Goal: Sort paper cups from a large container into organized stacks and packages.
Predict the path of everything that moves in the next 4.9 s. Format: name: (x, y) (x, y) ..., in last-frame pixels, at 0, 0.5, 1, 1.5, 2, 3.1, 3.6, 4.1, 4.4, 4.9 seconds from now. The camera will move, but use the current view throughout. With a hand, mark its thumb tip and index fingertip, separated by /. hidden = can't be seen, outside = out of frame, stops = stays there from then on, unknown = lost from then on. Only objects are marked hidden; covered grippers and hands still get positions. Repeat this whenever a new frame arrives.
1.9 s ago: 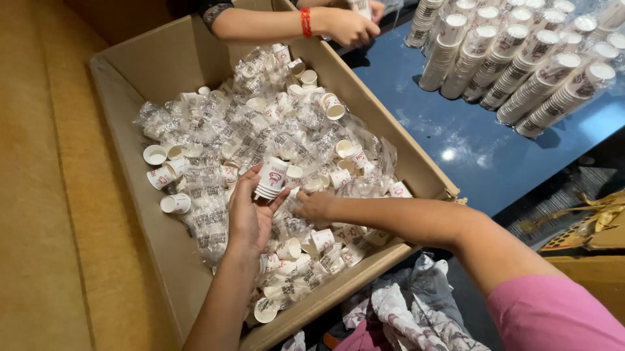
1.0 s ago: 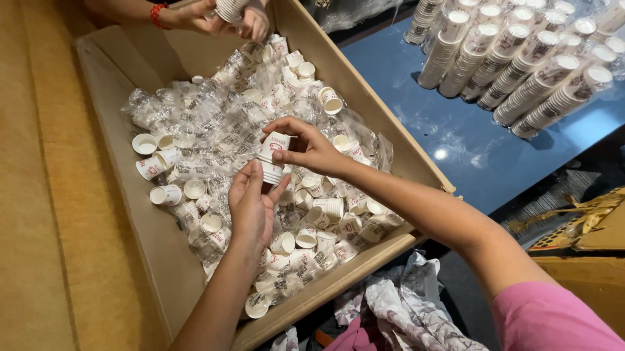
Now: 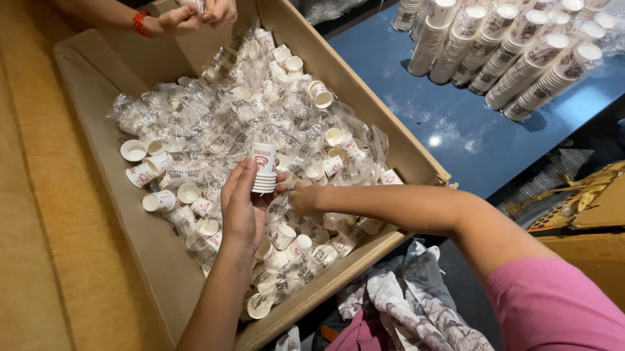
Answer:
tall stack of white paper cups: (264, 168) (274, 168) (250, 170) (252, 165) (256, 163) (252, 170) (266, 170) (274, 176) (277, 179) (283, 180)
white paper cup with red print: hidden (280, 120) (246, 159) hidden hidden hidden hidden hidden hidden hidden
white paper cup with red print: hidden hidden hidden hidden hidden hidden (281, 127) (276, 156) (276, 161) hidden
left hand: (248, 162)/(263, 158) (263, 162)/(271, 160) (238, 158)/(251, 157) (238, 153)/(251, 152) (243, 150)/(256, 150) (245, 158)/(255, 155) (265, 159)/(271, 156) (278, 166)/(278, 168) (280, 170)/(283, 173) (284, 168)/(286, 163)
right hand: (317, 218)/(298, 212) (280, 118)/(268, 101) (277, 172)/(261, 120) (330, 250)/(312, 246) (308, 175)/(305, 172) (290, 199)/(291, 185) (285, 125)/(273, 135) (272, 141)/(259, 149) (320, 203)/(318, 200) (333, 221)/(322, 204)

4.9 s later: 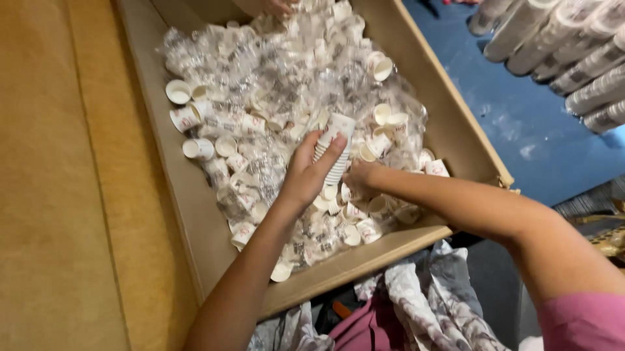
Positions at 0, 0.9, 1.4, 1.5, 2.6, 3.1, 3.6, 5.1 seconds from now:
tall stack of white paper cups: (334, 148) (330, 158) (317, 140) (317, 141) (322, 141) (320, 140) (314, 131) (314, 128)
short stack of white paper cups: hidden (332, 110) (316, 114) (317, 115) (321, 116) hidden hidden hidden
white paper cup with red print: hidden hidden hidden hidden hidden (356, 53) (316, 93) (315, 96)
left hand: (341, 135)/(339, 130) (332, 134)/(330, 137) (317, 125)/(325, 126) (317, 127)/(324, 126) (321, 130)/(329, 128) (323, 129)/(330, 123) (313, 119)/(296, 95) (313, 124)/(301, 95)
right hand: (362, 199)/(354, 179) (353, 117)/(321, 84) (330, 149)/(323, 147) (316, 189)/(303, 177) (324, 185)/(315, 179) (347, 72)/(341, 53) (328, 106)/(296, 105) (333, 176)/(324, 172)

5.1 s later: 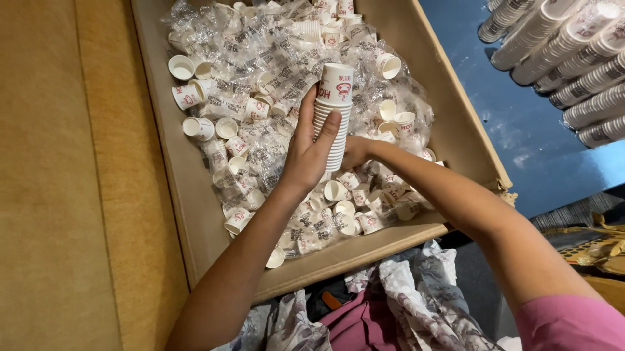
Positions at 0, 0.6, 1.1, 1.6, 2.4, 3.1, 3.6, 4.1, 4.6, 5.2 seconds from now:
tall stack of white paper cups: (332, 117) (297, 107) (329, 130) (328, 144) (319, 99) (330, 100) (341, 121) (329, 108) (447, 54) (583, 147)
white paper cup with red print: (337, 84) (293, 73) hidden hidden hidden hidden hidden hidden hidden hidden
short stack of white paper cups: hidden (348, 82) (347, 89) (343, 91) (319, 61) (336, 61) hidden hidden hidden hidden
white paper cup with red print: hidden hidden hidden hidden hidden (367, 74) (374, 59) (331, 60) (483, 1) hidden
left hand: (333, 112)/(320, 82) (298, 100)/(280, 75) (323, 115)/(318, 99) (331, 124)/(327, 107) (322, 114)/(302, 87) (332, 117)/(317, 84) (344, 134)/(330, 97) (334, 124)/(310, 94) (323, 112)/(299, 87) (298, 140)/(300, 124)
right hand: (338, 170)/(329, 166) (385, 107)/(363, 94) (349, 111)/(340, 90) (336, 89)/(339, 62) (341, 163)/(338, 154) (353, 86)/(364, 67) (390, 58)/(378, 35) (348, 127)/(334, 63) (403, 125)/(399, 76) (516, 165)/(544, 151)

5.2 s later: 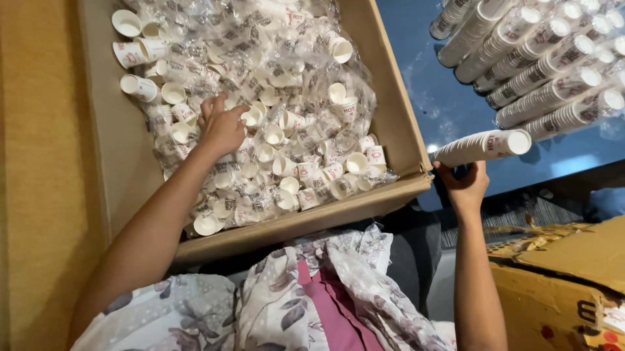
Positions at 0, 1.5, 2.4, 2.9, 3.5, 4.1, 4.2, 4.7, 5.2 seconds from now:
tall stack of white paper cups: (480, 147) (584, 188) (584, 188) (584, 188) (584, 188) (527, 171) (535, 177) (544, 192) (521, 210)
clear printed plastic sleeve: hidden (388, 221) (437, 214) (434, 194) (516, 129) (512, 136) (519, 143) (499, 171) (482, 196)
left hand: (244, 126)/(248, 111) (433, 176)/(437, 173) (457, 158)/(465, 165) (498, 144)/(490, 156) (515, 120)/(492, 127) (466, 133)/(449, 141) (469, 137)/(453, 145) (474, 161)/(456, 164) (465, 184)/(449, 182)
right hand: (435, 163)/(458, 152) (414, 258)/(428, 255) (499, 174)/(504, 174) (517, 166)/(509, 167) (518, 141)/(510, 152) (485, 161)/(477, 156) (490, 169)/(484, 162) (496, 191)/(491, 189) (475, 210)/(475, 203)

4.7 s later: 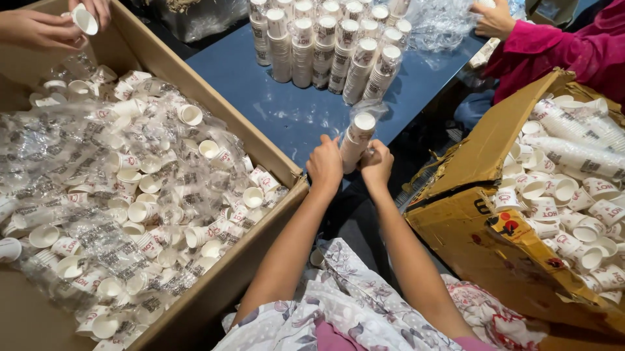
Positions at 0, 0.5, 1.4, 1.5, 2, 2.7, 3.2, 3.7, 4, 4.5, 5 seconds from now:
tall stack of white paper cups: (355, 142) (360, 162) (362, 255) (359, 257) (361, 244) (316, 243) (305, 267) (312, 250) (311, 252) (334, 252) (358, 221)
clear printed plastic sleeve: (358, 135) (362, 160) (380, 249) (378, 250) (370, 236) (325, 244) (313, 264) (320, 250) (317, 253) (338, 255) (363, 225)
left hand: (337, 138)/(328, 146) (343, 158)/(332, 164) (360, 175)/(342, 182) (362, 183)/(341, 187) (309, 165)/(309, 170) (311, 178)/(326, 195) (335, 204)/(336, 213) (304, 179)/(321, 190) (306, 179)/(305, 174) (330, 182)/(331, 198) (304, 158)/(321, 167)
right hand: (366, 150)/(363, 151) (365, 173)/(363, 167) (385, 161)/(373, 182) (386, 161)/(375, 185) (385, 152)/(370, 170) (332, 170)/(333, 172) (323, 162)/(326, 170) (329, 179)/(326, 186) (333, 179)/(330, 190) (335, 178)/(328, 189) (324, 190)/(341, 168)

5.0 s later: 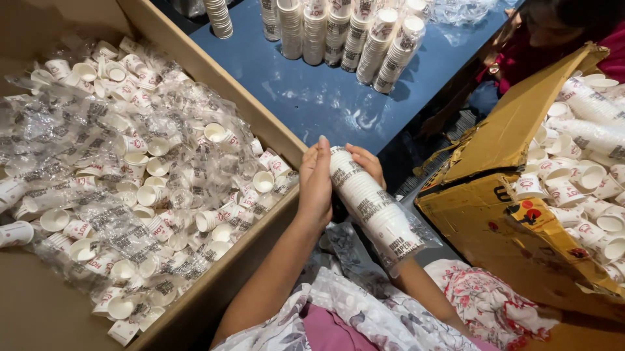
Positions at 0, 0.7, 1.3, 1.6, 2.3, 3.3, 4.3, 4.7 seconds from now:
tall stack of white paper cups: (373, 207) (423, 54) (390, 54) hidden hidden hidden hidden hidden
clear printed plastic sleeve: (377, 211) (423, 54) (390, 54) hidden hidden hidden hidden hidden
white paper cup with red print: hidden hidden hidden hidden hidden (162, 186) (147, 179) (138, 143)
left hand: (317, 142)/(334, 151) (179, 183)/(197, 179) (146, 211)/(131, 208) (156, 208)/(141, 214) (149, 222)/(136, 233) (129, 198)/(128, 198) (109, 173)/(113, 156) (107, 178)/(108, 163)
right hand: (336, 175)/(355, 153) (401, 85)/(418, 72) (316, 132)/(313, 119) (216, 178)/(178, 167) (180, 149)/(135, 137) (180, 202)/(153, 188) (165, 191)/(123, 179) (151, 161)/(113, 134)

